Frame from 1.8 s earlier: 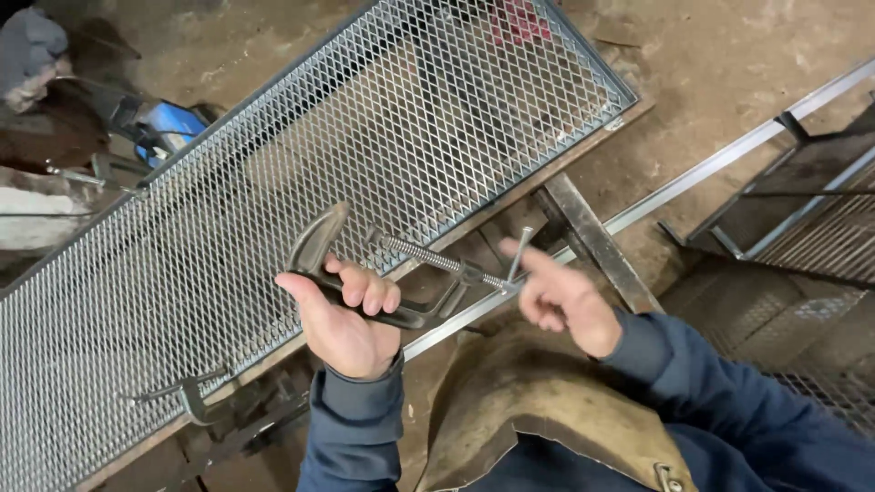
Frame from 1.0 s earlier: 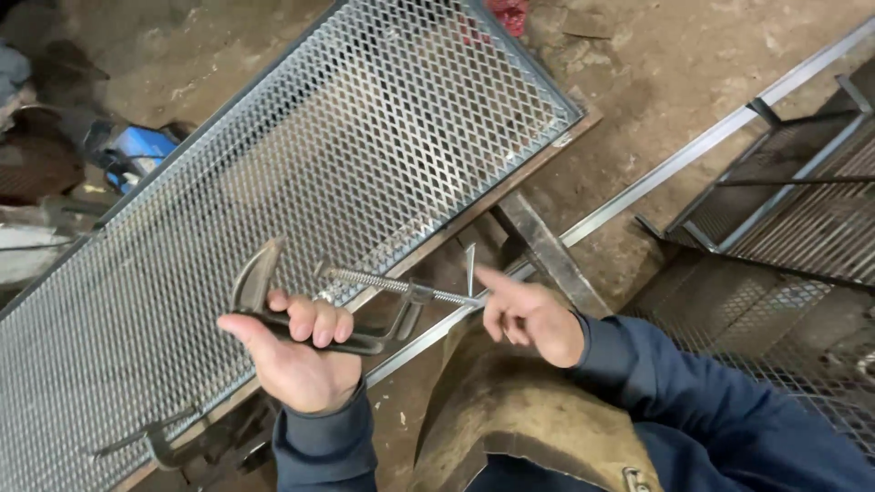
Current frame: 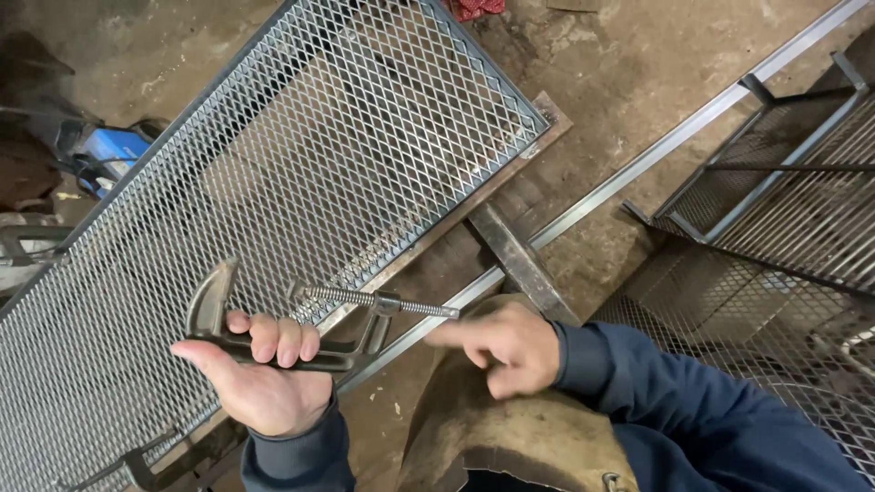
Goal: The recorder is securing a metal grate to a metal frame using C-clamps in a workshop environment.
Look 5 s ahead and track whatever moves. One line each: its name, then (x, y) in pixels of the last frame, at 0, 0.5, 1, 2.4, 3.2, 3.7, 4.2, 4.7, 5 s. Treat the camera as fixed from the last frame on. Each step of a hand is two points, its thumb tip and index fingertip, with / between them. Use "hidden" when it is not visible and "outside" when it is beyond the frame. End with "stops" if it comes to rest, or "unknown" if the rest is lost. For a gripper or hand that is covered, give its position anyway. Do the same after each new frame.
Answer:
dark steel C-clamp: (308, 328) (311, 337) (297, 354) (488, 276) (473, 199) (441, 214) (424, 252) (389, 365) (380, 379)
left hand: (167, 356)/(240, 328) (169, 366)/(239, 336) (164, 385)/(236, 355) (442, 295)/(460, 290) (477, 248)/(503, 268) (451, 261)/(463, 272) (430, 278)/(441, 294) (383, 378)/(382, 379) (382, 398)/(372, 393)
right hand: (503, 371)/(456, 339) (524, 379)/(467, 343) (508, 379)/(450, 313) (515, 240)/(521, 224) (432, 149)/(434, 126) (419, 165)/(416, 146) (360, 202)/(358, 198) (544, 190)/(547, 181) (555, 292)/(576, 251)

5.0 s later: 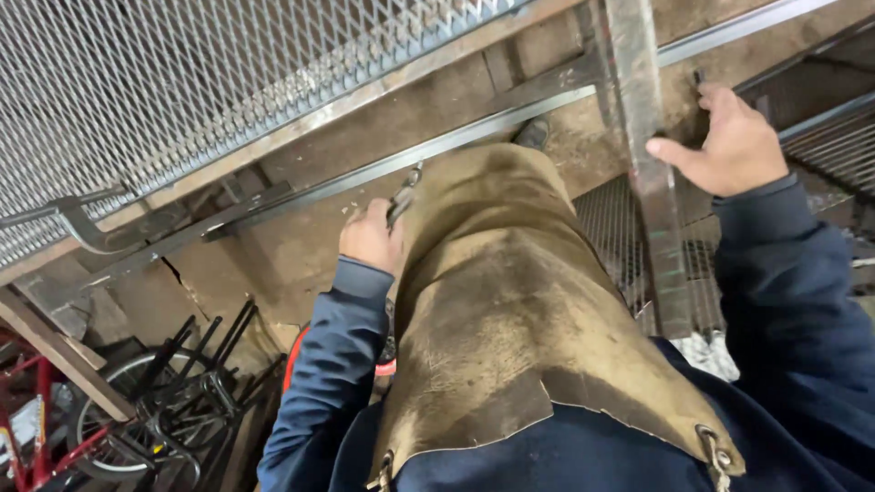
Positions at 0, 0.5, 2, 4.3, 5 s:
dark steel C-clamp: (401, 200) (323, 279) (290, 187) hidden (324, 216)
left hand: (400, 221)/(389, 213) (326, 293)/(312, 286) (279, 203)/(263, 193) unknown
right hand: (656, 148)/(706, 102) (629, 180)/(697, 148) (497, 260)/(508, 256) (574, 95)/(576, 89) (432, 204)/(427, 197)

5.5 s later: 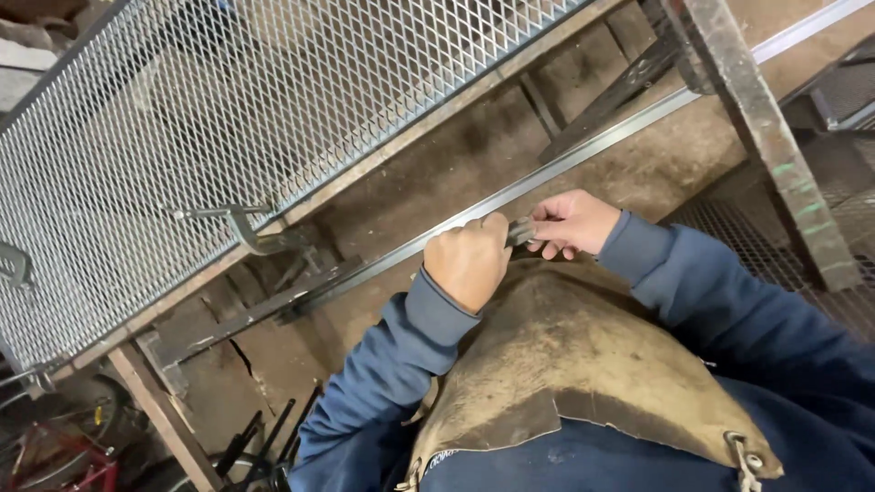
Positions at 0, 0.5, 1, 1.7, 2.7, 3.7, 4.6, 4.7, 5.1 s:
dark steel C-clamp: (518, 234) (544, 224) (514, 240) (490, 239) (493, 237) (486, 211) (602, 168) (637, 142) outside
left hand: (507, 246)/(491, 240) (526, 225)/(516, 226) (494, 246)/(482, 237) (468, 249)/(456, 239) (470, 249)/(455, 241) (493, 171)/(493, 158) (558, 112)/(549, 123) (584, 105)/(577, 116) (641, 39)/(647, 50)
right hand: (533, 228)/(530, 233) (546, 236)/(540, 222) (509, 250)/(507, 241) (501, 254)/(494, 247) (503, 249)/(506, 249) (510, 197)/(504, 218) (620, 142)/(584, 116) (650, 127)/(610, 90) outside

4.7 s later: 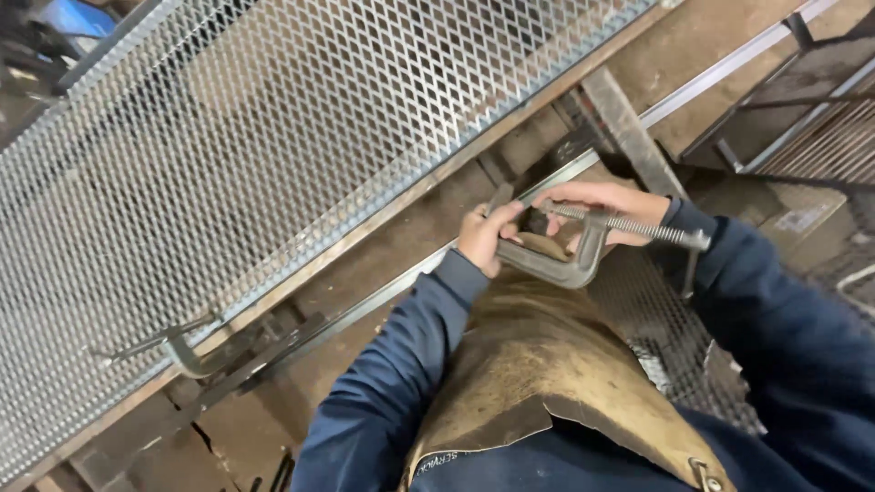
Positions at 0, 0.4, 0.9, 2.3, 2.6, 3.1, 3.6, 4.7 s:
dark steel C-clamp: (567, 246) (624, 111) (578, 78) (581, 85) (598, 88) (597, 84) (600, 96) (601, 90)
left hand: (517, 206)/(512, 215) (563, 137)/(570, 146) (574, 120)/(591, 123) (568, 130)/(581, 127) (564, 134)/(580, 138) (577, 129)/(570, 128) (580, 126)/(589, 123) (585, 132)/(591, 128)
right hand: (576, 240)/(537, 203) (591, 92)/(580, 90) (548, 79)/(569, 69) (560, 85)/(559, 75) (606, 44)/outside (614, 35)/outside (645, 33)/(634, 0) (676, 69)/(674, 26)

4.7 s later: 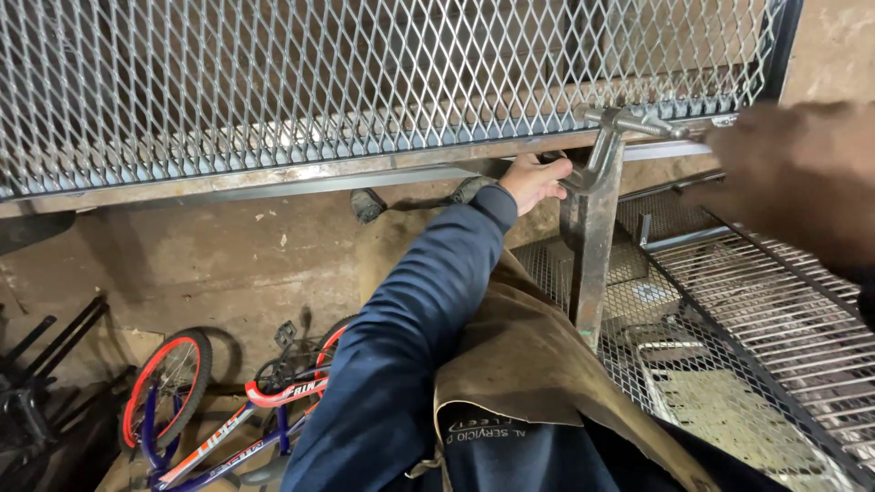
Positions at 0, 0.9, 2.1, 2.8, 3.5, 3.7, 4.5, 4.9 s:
dark steel C-clamp: (607, 144) (607, 144) (608, 143) (610, 143) (641, 151) (657, 154) (646, 125) (618, 146)
left hand: (565, 164)/(572, 161) (570, 161)/(577, 160) (574, 161)/(580, 165) (574, 160)/(582, 162) (601, 184)/(573, 134) (585, 181)/(569, 147) (545, 188)/(547, 160) (574, 168)/(555, 149)
right hand: (687, 192)/(716, 149) (700, 118)/(657, 94) (667, 147)/(716, 105) (670, 132)/(752, 121) (619, 106)/(633, 137) (656, 78)/(626, 104) (583, 120)/(615, 109) (736, 37)/(778, 48)

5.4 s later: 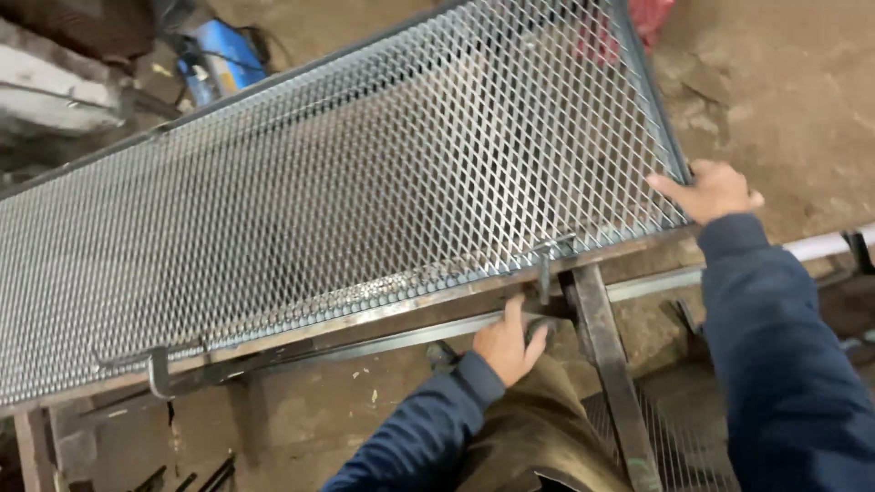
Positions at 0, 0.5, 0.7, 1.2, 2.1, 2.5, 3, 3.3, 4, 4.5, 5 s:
left hand: (537, 330)/(510, 296) (383, 438)/(371, 435) (363, 464)/(356, 464) outside outside outside outside outside outside outside outside

